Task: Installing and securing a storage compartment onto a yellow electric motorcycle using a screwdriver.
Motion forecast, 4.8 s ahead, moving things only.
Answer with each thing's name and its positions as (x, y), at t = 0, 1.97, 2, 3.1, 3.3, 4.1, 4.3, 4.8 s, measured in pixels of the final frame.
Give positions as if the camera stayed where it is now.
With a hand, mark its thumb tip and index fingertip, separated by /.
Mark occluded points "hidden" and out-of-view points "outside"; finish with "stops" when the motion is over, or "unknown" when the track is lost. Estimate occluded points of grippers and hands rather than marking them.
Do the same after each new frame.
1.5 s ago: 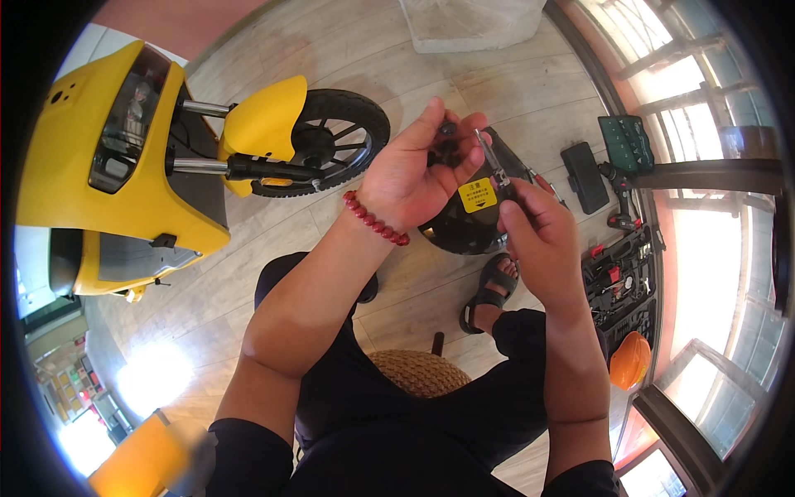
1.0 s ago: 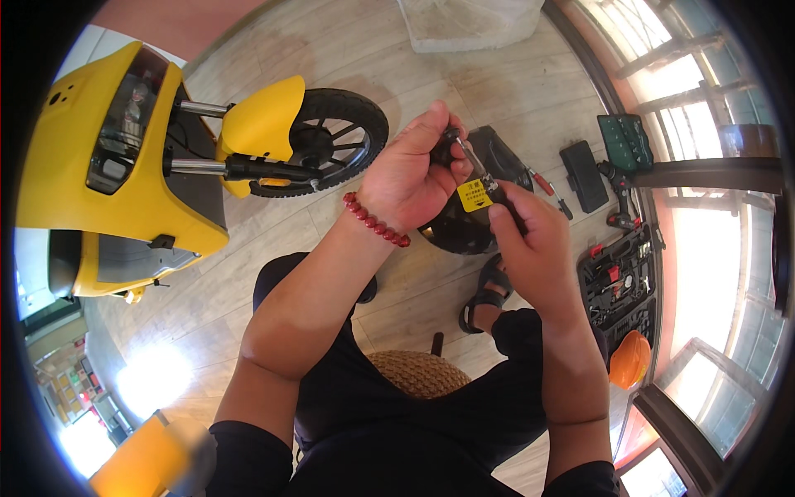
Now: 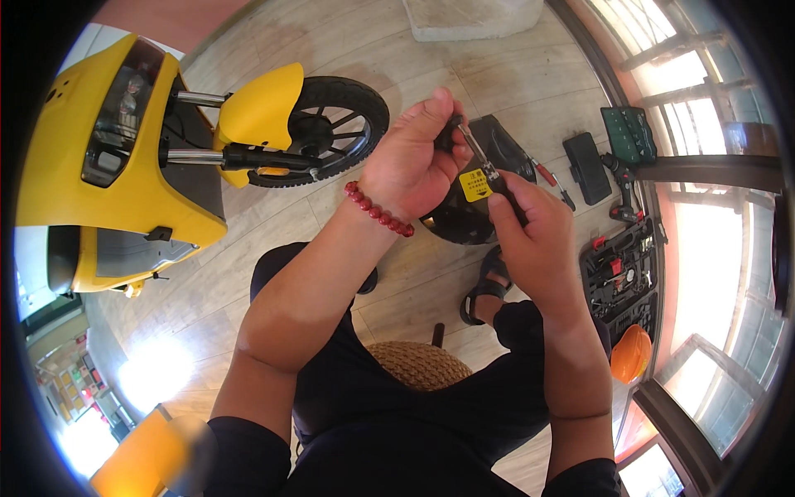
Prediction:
black lidded storage compartment with yellow label: (473, 190) (473, 190) (473, 190) (473, 190) (473, 190) (528, 168) (528, 163) (521, 144)
black-handled screwdriver: (492, 174) (500, 183) (505, 183) (549, 213) (535, 217) (529, 219) (533, 215) (533, 214)
left hand: (436, 89)/(454, 111) (446, 100)/(455, 118) (442, 98)/(452, 115) (390, 237)/(392, 242) (417, 235)/(417, 240) (421, 228)/(420, 237) (412, 221)/(409, 227) (402, 182)/(401, 189)
right hand: (498, 199)/(494, 181) (511, 203)/(494, 202) (514, 202)/(498, 201) (538, 207)/(539, 203) (525, 213)/(526, 212) (509, 215)/(520, 213) (518, 211)/(522, 211) (526, 209)/(523, 209)

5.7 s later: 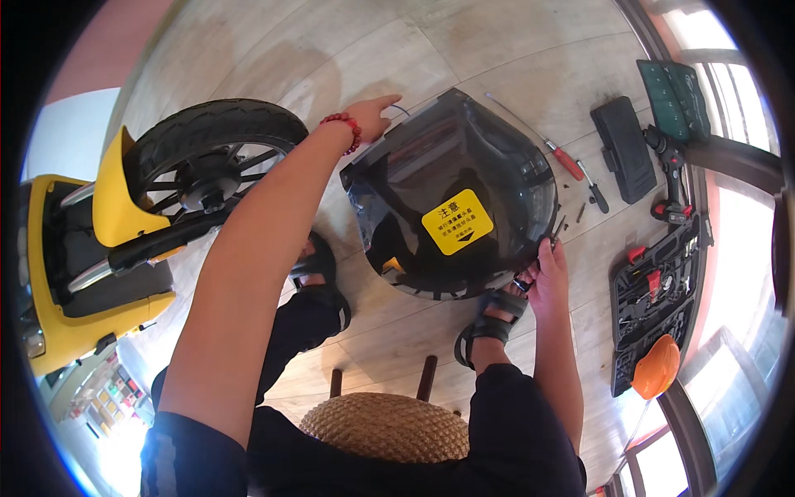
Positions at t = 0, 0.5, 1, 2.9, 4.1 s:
left hand: (384, 116)/(394, 97) (366, 166)/(368, 171) (368, 181)/(383, 183) unknown
right hand: (541, 240)/(539, 235) (522, 263)/(520, 256) (544, 237)/(542, 227) unknown

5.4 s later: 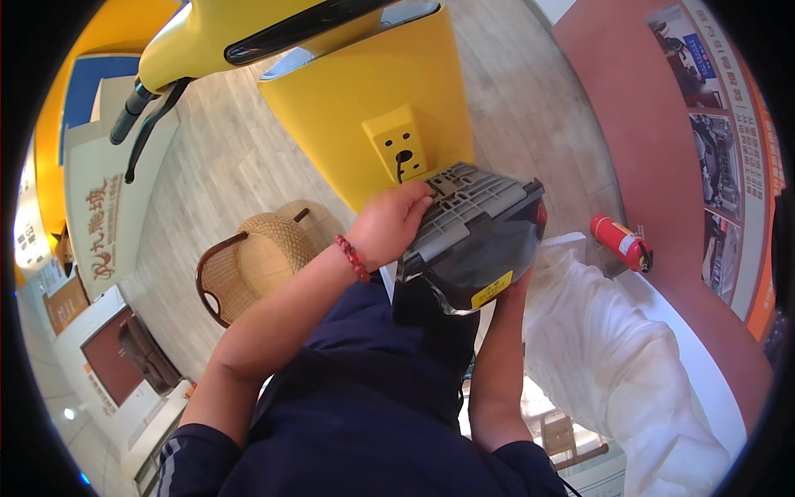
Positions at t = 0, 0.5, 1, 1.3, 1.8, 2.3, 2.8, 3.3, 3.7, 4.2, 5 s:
black lidded storage compartment with yellow label: (470, 242) (474, 247) (476, 256) (470, 247) (471, 242) (455, 235) (442, 235) (439, 234) (436, 230) (434, 228) (424, 230)
black-handled screwdriver: hidden hidden hidden hidden hidden hidden hidden hidden hidden (571, 259) (555, 250)
left hand: (426, 204)/(428, 200) (429, 195)/(430, 200) (429, 190)/(430, 197) (414, 164)/(424, 166) (388, 191)/(403, 196) (347, 176)/(364, 176) (338, 153)/(352, 150) (336, 144)/(350, 141) (325, 197)/(339, 197) (365, 322)/(371, 319) (366, 311)/(368, 311)
right hand: (535, 239)/(513, 223) (554, 253)/(531, 236) (557, 261)/(533, 248) (559, 262)/(536, 245) (576, 260)/(551, 240) (585, 249)/(562, 236) (588, 257)/(572, 250) (580, 248)/(558, 241) (564, 250)/(543, 245) (563, 239)/(545, 232) (543, 237)/(528, 239)

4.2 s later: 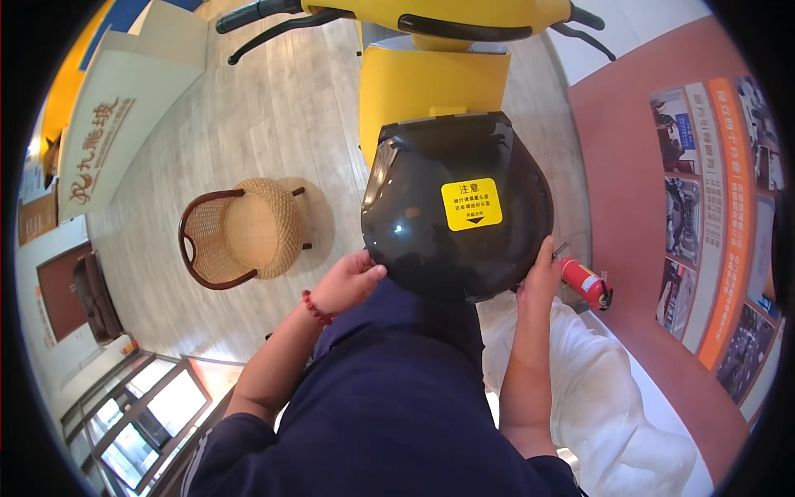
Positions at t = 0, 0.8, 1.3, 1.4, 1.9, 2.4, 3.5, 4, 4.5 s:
black-handled screwdriver: (554, 256) (542, 248) (541, 244) (541, 244) (540, 245) (550, 238) (544, 236) stops
left hand: (383, 271)/(386, 271) (385, 261)/(385, 264) (429, 288)/(422, 275) (432, 287)/(422, 275) (427, 273)/(436, 279) (431, 271)/(446, 278) (441, 271)/(442, 281) stops
right hand: (550, 237)/(535, 234) (536, 234)/(521, 238) (535, 230)/(522, 234) (534, 230)/(520, 235) (533, 230)/(518, 237) (544, 222)/(528, 231) (538, 223)/(522, 232) (532, 224)/(527, 231) (528, 229)/(541, 216)

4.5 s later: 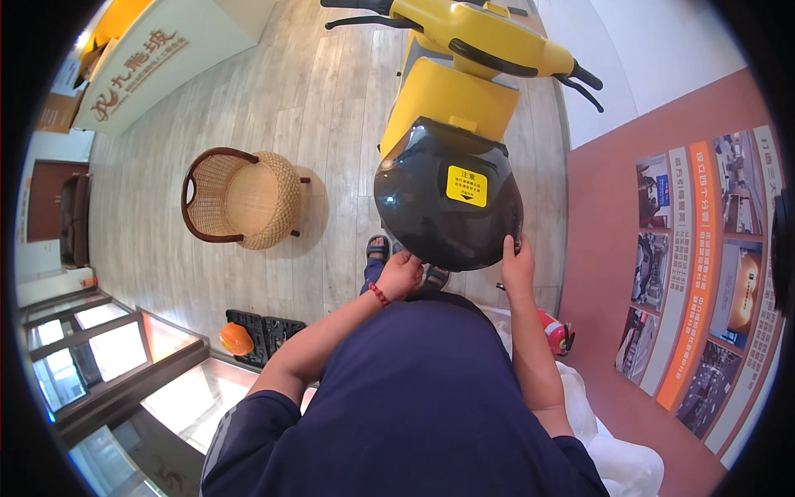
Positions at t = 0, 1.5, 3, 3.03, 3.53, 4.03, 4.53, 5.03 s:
black lidded storage compartment with yellow label: (448, 196) (451, 197) (444, 193) (444, 194) (455, 203) (450, 201) (452, 194) (458, 171)
black-handled screwdriver: (517, 246) (520, 242) hidden hidden hidden (522, 161) (532, 108) (542, 55)
left hand: (423, 252)/(421, 263) (401, 247)/(399, 241) (391, 239)/(392, 234) (390, 238)/(391, 232) (401, 251)/(399, 243) (396, 245)/(397, 239) (398, 242)/(395, 251) (394, 209)/(394, 221)
right hand: (507, 237)/(521, 233) (509, 236)/(522, 228) (449, 269)/(443, 220) (448, 269)/(442, 219) (460, 278)/(455, 223) (519, 169)/(503, 139) (534, 113)/(515, 90) (544, 63)/(527, 44)

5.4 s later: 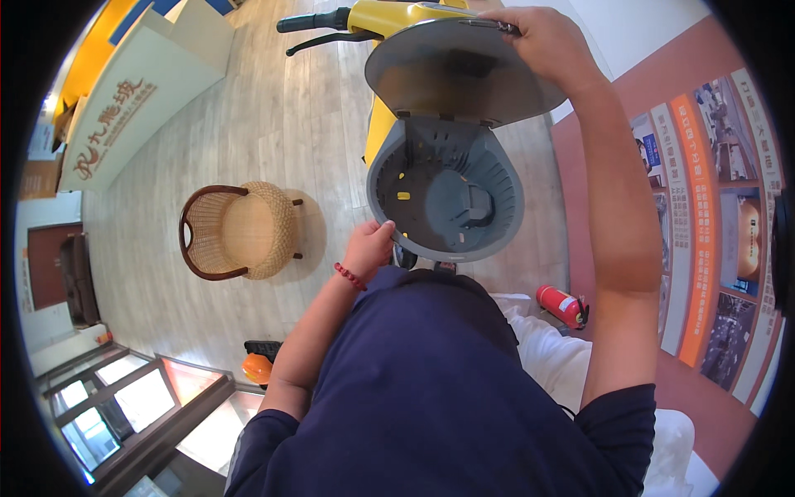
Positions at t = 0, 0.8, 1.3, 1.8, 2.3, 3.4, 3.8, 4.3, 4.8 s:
black lidded storage compartment with yellow label: (446, 168) (449, 170) (444, 167) (444, 160) (448, 156) stops
black-handled screwdriver: (507, 27) (508, 28) (504, 27) (508, 29) (544, 77) (489, 187) (481, 202) (477, 207) (471, 205)
handful of small black screws: hidden hidden hidden hidden hidden (414, 178) (417, 192) (423, 184) (433, 177)
left hand: (391, 222)/(394, 233) (389, 227)/(390, 236) (386, 230)/(387, 238) (392, 237)/(389, 251) (389, 236)/(389, 251) (415, 157)/(434, 157) (423, 177)/(434, 178) (424, 170)/(429, 171) (428, 165)/(432, 168)
right hand: (507, 35)/(489, 19) (503, 32)/(490, 16) (494, 31)/(481, 15) (498, 30)/(484, 12) (546, 58)/(542, 35) (493, 198)/(479, 183) (486, 214)/(475, 199) (481, 219)/(473, 204) (473, 218)/(467, 204)

